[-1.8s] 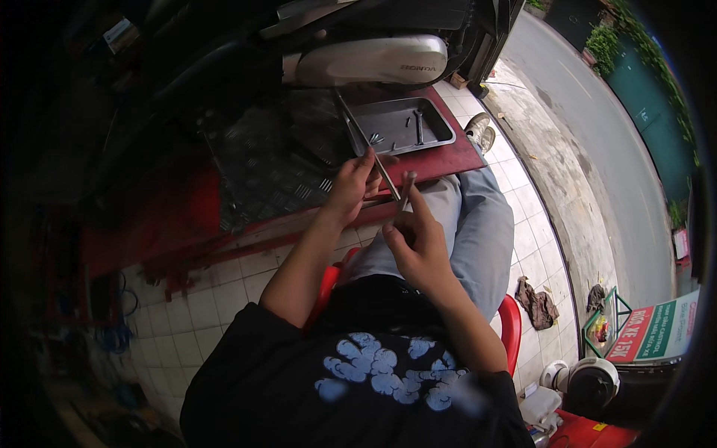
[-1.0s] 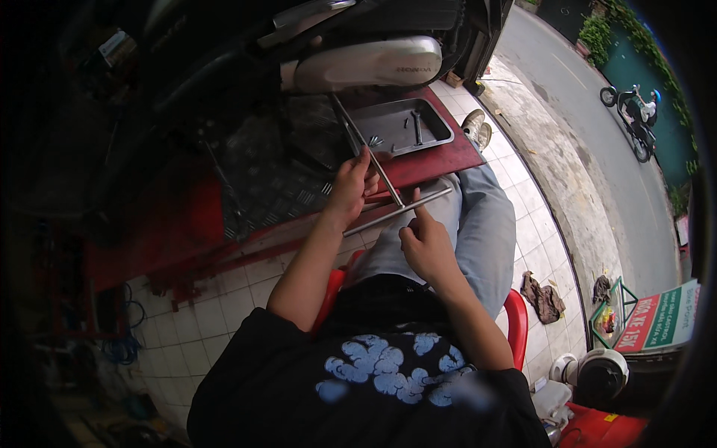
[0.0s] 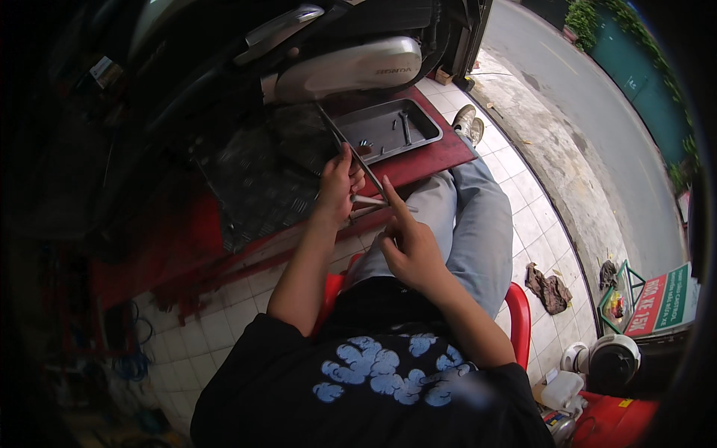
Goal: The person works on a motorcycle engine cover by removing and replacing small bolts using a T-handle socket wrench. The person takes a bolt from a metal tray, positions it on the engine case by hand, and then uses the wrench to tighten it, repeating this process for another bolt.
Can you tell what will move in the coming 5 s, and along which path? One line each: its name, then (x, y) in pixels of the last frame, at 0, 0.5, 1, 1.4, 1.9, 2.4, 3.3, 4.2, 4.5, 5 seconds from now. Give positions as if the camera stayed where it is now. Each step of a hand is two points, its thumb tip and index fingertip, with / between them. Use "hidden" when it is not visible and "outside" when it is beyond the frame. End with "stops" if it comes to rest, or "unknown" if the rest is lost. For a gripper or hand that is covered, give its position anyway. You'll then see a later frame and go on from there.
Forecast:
T-handle socket wrench: (367, 171) (370, 175) (370, 174) (372, 176) (366, 181) (373, 182) (470, 187) (509, 183) (517, 184) (516, 186)
left hand: (344, 144)/(367, 152) (347, 147)/(369, 154) (373, 165)/(382, 179) (370, 164)/(388, 167) (362, 162)/(381, 171) (355, 157)/(372, 161) (318, 98)/(305, 103) (312, 97)/(317, 106) (307, 100)/(320, 102) (315, 102)/(320, 104)
right hand: (386, 240)/(389, 185) (389, 235)/(387, 199) (395, 216)/(397, 204) (386, 226)/(393, 218) (384, 229)/(391, 192) (387, 214)/(386, 193) (479, 195)/(473, 181) (523, 189)/(513, 173) (530, 192)/(520, 175) (529, 193)/(519, 176)

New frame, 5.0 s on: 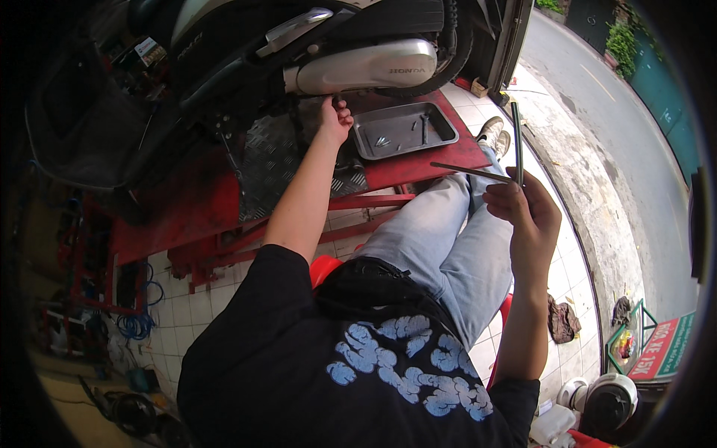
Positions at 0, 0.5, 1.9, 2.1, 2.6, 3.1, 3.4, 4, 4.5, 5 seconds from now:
small silver bolt: (335, 99) (331, 99) (327, 101) (333, 98) (325, 100) (330, 99) (352, 107) (379, 140) hidden hidden
left hand: (334, 98)/(338, 99) (324, 97)/(332, 100) (325, 98)/(330, 101) (332, 97)/(338, 98) (323, 97)/(330, 100) (329, 98)/(333, 100) (350, 111)/(357, 115) (380, 142)/(374, 141) (345, 111)/(344, 102) (339, 101)/(339, 103)

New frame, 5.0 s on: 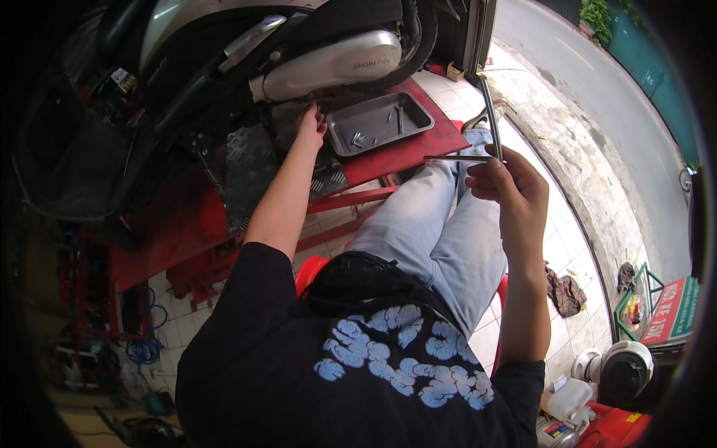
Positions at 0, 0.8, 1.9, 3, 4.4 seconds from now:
T-handle socket wrench: (484, 159) (487, 160) (489, 157) (502, 156) (494, 157)
small silver bolt: (313, 104) (314, 105) (327, 118) (323, 117) (305, 102)
left hand: (314, 102)/(315, 104) (317, 102)/(316, 102) (326, 118)/(327, 116) (326, 117)/(326, 117) (307, 103)/(306, 97)
right hand: (497, 160)/(487, 147) (498, 159)/(487, 147) (502, 157)/(489, 147) (513, 156)/(501, 145) (506, 156)/(494, 146)

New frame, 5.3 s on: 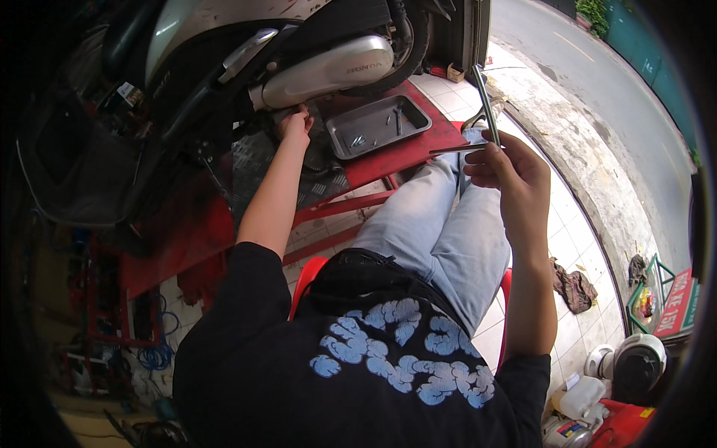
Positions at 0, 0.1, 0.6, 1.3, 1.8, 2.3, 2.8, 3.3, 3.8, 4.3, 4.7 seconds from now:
small silver bolt: (303, 109) (304, 109) (352, 131) hidden hidden hidden hidden hidden hidden hidden hidden
long silver bolt: hidden hidden hidden (347, 121) (344, 106) (341, 102) (337, 99) (335, 96) (339, 100) stops
left hand: (305, 107)/(304, 105) (305, 104)/(304, 106) (354, 136)/(351, 134) (345, 116)/(347, 114) (337, 103)/(336, 101) (334, 103)/(332, 103) (331, 105)/(334, 102) (330, 103)/(334, 99) (338, 104)/(339, 102) stops

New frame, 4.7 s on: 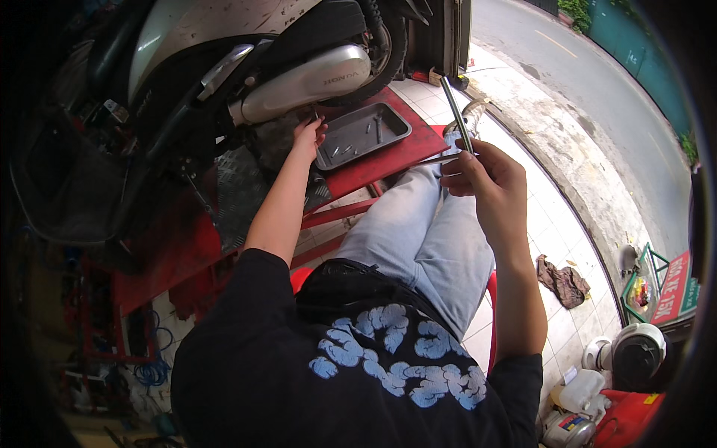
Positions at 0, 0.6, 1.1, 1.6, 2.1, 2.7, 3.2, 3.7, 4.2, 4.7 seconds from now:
left hand: (318, 118)/(318, 115) (315, 119)/(318, 117) (314, 117)/(315, 114) (317, 116)/(319, 113) (316, 115)/(319, 110) (318, 111)/(317, 107) (314, 104)/(311, 108) (341, 147)/(338, 143) (336, 149)/(335, 143) (337, 154)/(333, 148)

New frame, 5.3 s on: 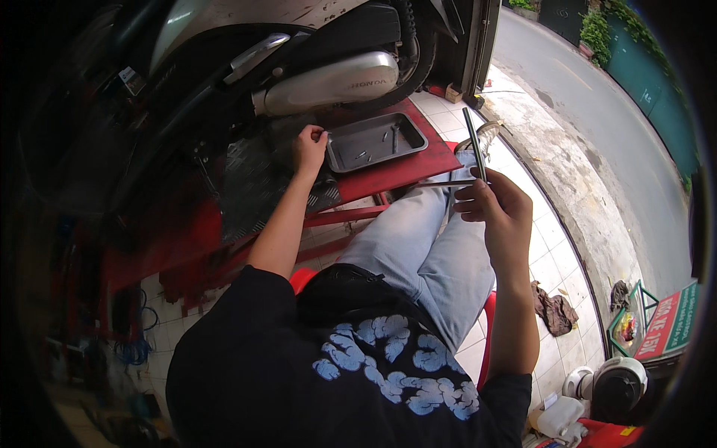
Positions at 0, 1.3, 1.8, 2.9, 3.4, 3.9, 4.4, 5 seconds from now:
T-handle socket wrench: (470, 183) (458, 187) (457, 188) (448, 191) (452, 189) (459, 187) (450, 189) (452, 189)
small silver bolt: (319, 131) (258, 85) (258, 86) hidden hidden hidden hidden hidden
small silver bolt: (362, 156) (362, 156) (362, 156) (362, 156) (340, 129) (315, 101) (286, 69) (285, 69)
left hand: (326, 132)/(320, 130) (263, 82)/(258, 90) (262, 84)/(258, 87) (282, 86)/(262, 85) (356, 149)/(352, 146) (359, 142)/(361, 139) (291, 76)/(285, 75) (291, 71)/(284, 71)
right hand: (479, 182)/(472, 170) (468, 185)/(459, 173) (467, 186)/(458, 176) (456, 188)/(448, 178) (460, 188)/(452, 180) (467, 187)/(460, 178) (460, 189)/(451, 181) (461, 188)/(454, 178)

